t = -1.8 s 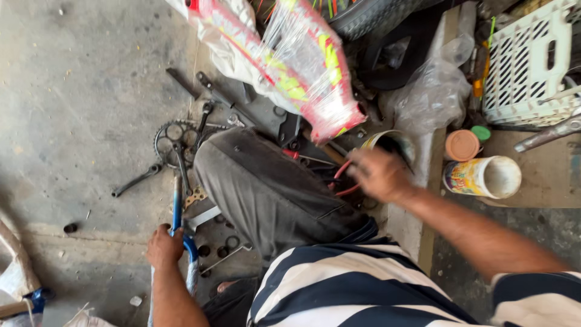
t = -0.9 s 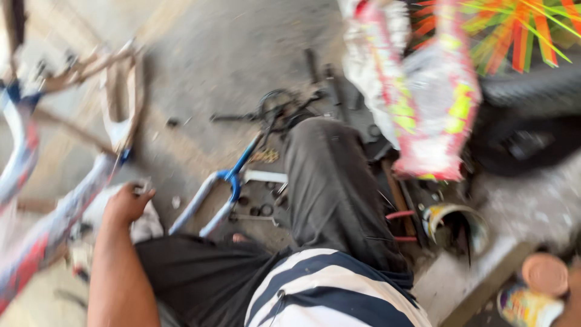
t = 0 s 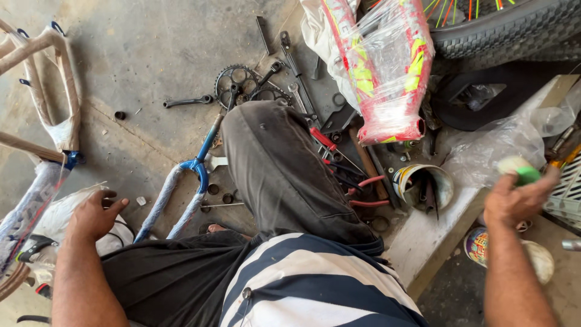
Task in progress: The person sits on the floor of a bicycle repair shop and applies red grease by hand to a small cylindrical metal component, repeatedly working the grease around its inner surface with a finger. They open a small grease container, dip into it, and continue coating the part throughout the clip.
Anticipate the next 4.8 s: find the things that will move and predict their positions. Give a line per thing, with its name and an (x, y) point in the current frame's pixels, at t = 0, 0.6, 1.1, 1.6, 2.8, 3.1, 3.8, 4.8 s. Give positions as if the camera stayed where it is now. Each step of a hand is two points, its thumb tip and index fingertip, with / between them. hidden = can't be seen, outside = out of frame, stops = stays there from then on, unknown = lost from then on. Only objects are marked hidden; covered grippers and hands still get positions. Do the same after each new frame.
small cream grease jar: (513, 168) (344, 178) (341, 179) (341, 179) hidden hidden hidden hidden
green jar lid: (527, 175) (343, 176) (341, 177) (341, 177) hidden hidden hidden hidden
small cylindrical metal bearing cup: (107, 202) (111, 225) (118, 231) (121, 218) (203, 219) (198, 226) (192, 224) (204, 218)
left hand: (134, 193)/(118, 186) (132, 216)/(118, 208) (138, 222)/(122, 217) (139, 216)/(124, 213) (188, 225)/(208, 205) (201, 230)/(202, 209) (197, 231)/(196, 208) (204, 227)/(209, 204)
right hand: (509, 177)/(552, 165) (330, 175)/(341, 159) (331, 141)/(334, 128) (331, 145)/(340, 139) (219, 231)/(206, 226) (220, 236)/(202, 233) (220, 232)/(200, 224) (221, 208)/(199, 190)

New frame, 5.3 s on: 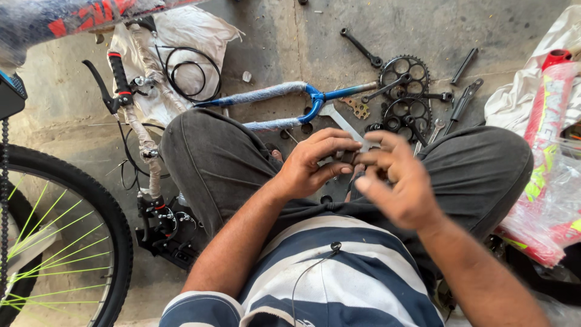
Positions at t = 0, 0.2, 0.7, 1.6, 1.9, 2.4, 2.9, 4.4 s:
small cylindrical metal bearing cup: hidden hidden hidden hidden (332, 149) (319, 109) (299, 83) (403, 117)
left hand: (348, 168)/(355, 144) (353, 157)/(360, 131) (347, 137)/(345, 128) (345, 129)/(345, 122) (343, 144)/(342, 137) (339, 106)/(335, 99) (314, 96)/(308, 79) (387, 133)/(399, 98)
right hand: (363, 181)/(369, 140) (392, 146)/(391, 121) (401, 92)/(412, 81) (456, 71)/(459, 69) (487, 139)/(486, 135) (526, 177)/(526, 168) (502, 111)/(511, 96) (427, 114)/(423, 104)

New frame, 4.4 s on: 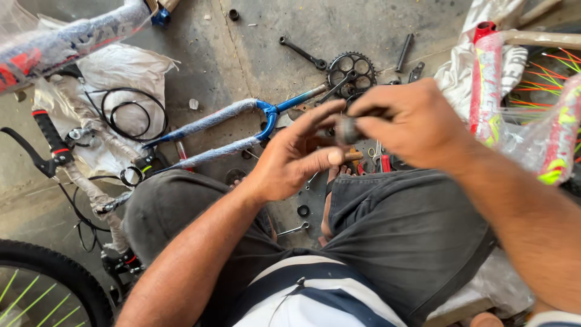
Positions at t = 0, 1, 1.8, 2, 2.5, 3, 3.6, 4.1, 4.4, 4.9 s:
blue bicycle fork with wrapped legs: (271, 111) (271, 111) (268, 111) (264, 105) (228, 56) stops
small cylindrical metal bearing cup: (346, 130) (302, 122) (177, 98) (174, 102) (170, 105) (186, 103) (193, 106) (195, 103) (194, 102) (188, 98)
black chainring with crank arm: (362, 114) (362, 114) (362, 114) (362, 114) (362, 114) (362, 114) (363, 114) (387, 96) (376, 100) (373, 102)
left hand: (332, 151)/(337, 112) (310, 137)/(303, 111) (157, 95)/(174, 82) (156, 101)/(173, 88) (149, 102)/(169, 91) (168, 98)/(185, 90) (177, 100)/(192, 95) (179, 97)/(192, 91) (178, 97)/(192, 90) (170, 96)/(188, 89)
right hand: (368, 121)/(363, 111) (319, 155)/(326, 104) (247, 137)/(262, 123) (240, 125)/(256, 115) (279, 105)/(285, 96) (328, 126)/(339, 116) (362, 117)/(377, 106) (393, 102)/(397, 96) (344, 122)/(350, 104) (307, 145)/(316, 132)

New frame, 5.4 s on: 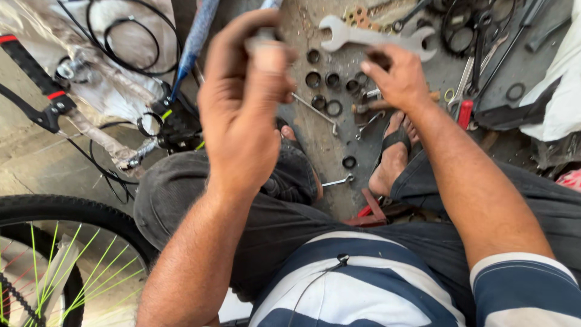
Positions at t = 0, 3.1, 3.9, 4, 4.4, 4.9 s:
small cylindrical metal bearing cup: (263, 44) (181, 203) (369, 155) (374, 163) (386, 158) (369, 155)
left hand: (272, 64)/(267, 35) (190, 196)/(180, 183) (362, 159)/(370, 132) (366, 174)/(371, 145) (364, 154)/(377, 116) (368, 163)/(372, 140)

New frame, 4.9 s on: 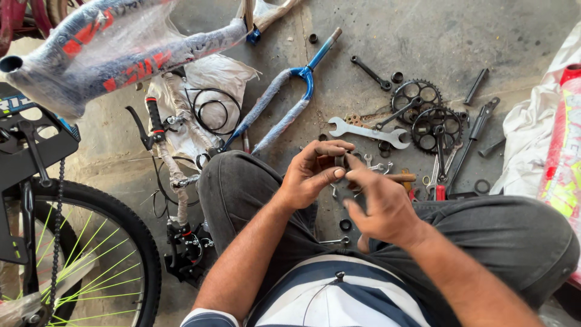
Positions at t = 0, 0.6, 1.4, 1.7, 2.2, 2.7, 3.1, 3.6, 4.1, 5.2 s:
small cylindrical metal bearing cup: (340, 163) (348, 157) (355, 174) (356, 175) (358, 186) (354, 188) (353, 188) hidden hidden hidden
left hand: (340, 171)/(341, 153) (346, 172)/(338, 133) (230, 244)/(223, 245) (251, 233)/(230, 234) (232, 234)/(223, 236) (212, 235)/(202, 245) (195, 254)/(203, 263) (203, 232)/(211, 245) (185, 218)/(183, 224) (201, 204)/(198, 207)
right hand: (349, 204)/(354, 174) (348, 165)/(350, 148) (343, 179)/(346, 167) (347, 182)/(348, 170) (352, 193)/(350, 179) (347, 195)/(346, 178) (343, 196)/(344, 181) (337, 209)/(330, 197) unknown

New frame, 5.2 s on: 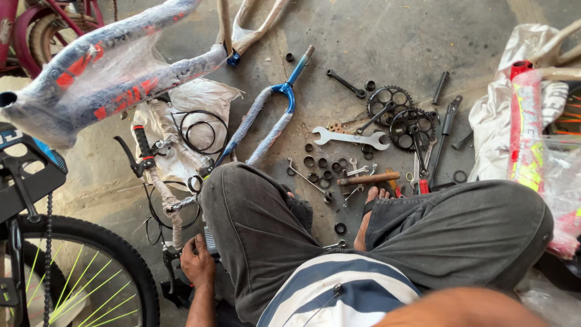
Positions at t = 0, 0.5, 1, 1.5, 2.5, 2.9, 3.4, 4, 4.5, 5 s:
small cream grease jar: hidden hidden (430, 241) (430, 241) (430, 241) (430, 241) (430, 241) (529, 249) (347, 186) (321, 171)
green jar lid: hidden hidden (431, 239) (431, 239) (431, 239) (431, 239) (431, 239) (548, 263) (364, 184) (373, 197)
clear crumpled plastic bag: hidden (558, 313) (558, 313) (558, 313) outside outside outside hidden hidden hidden
left hand: (197, 223)/(194, 227) (167, 211)/(174, 211) unknown
right hand: outside outside/(316, 313) (471, 264)/(492, 260) (484, 318)/(496, 317) outside outside (471, 267)/(493, 264) (513, 251)/(539, 233) (358, 194)/(360, 168) (370, 211)/(368, 177)

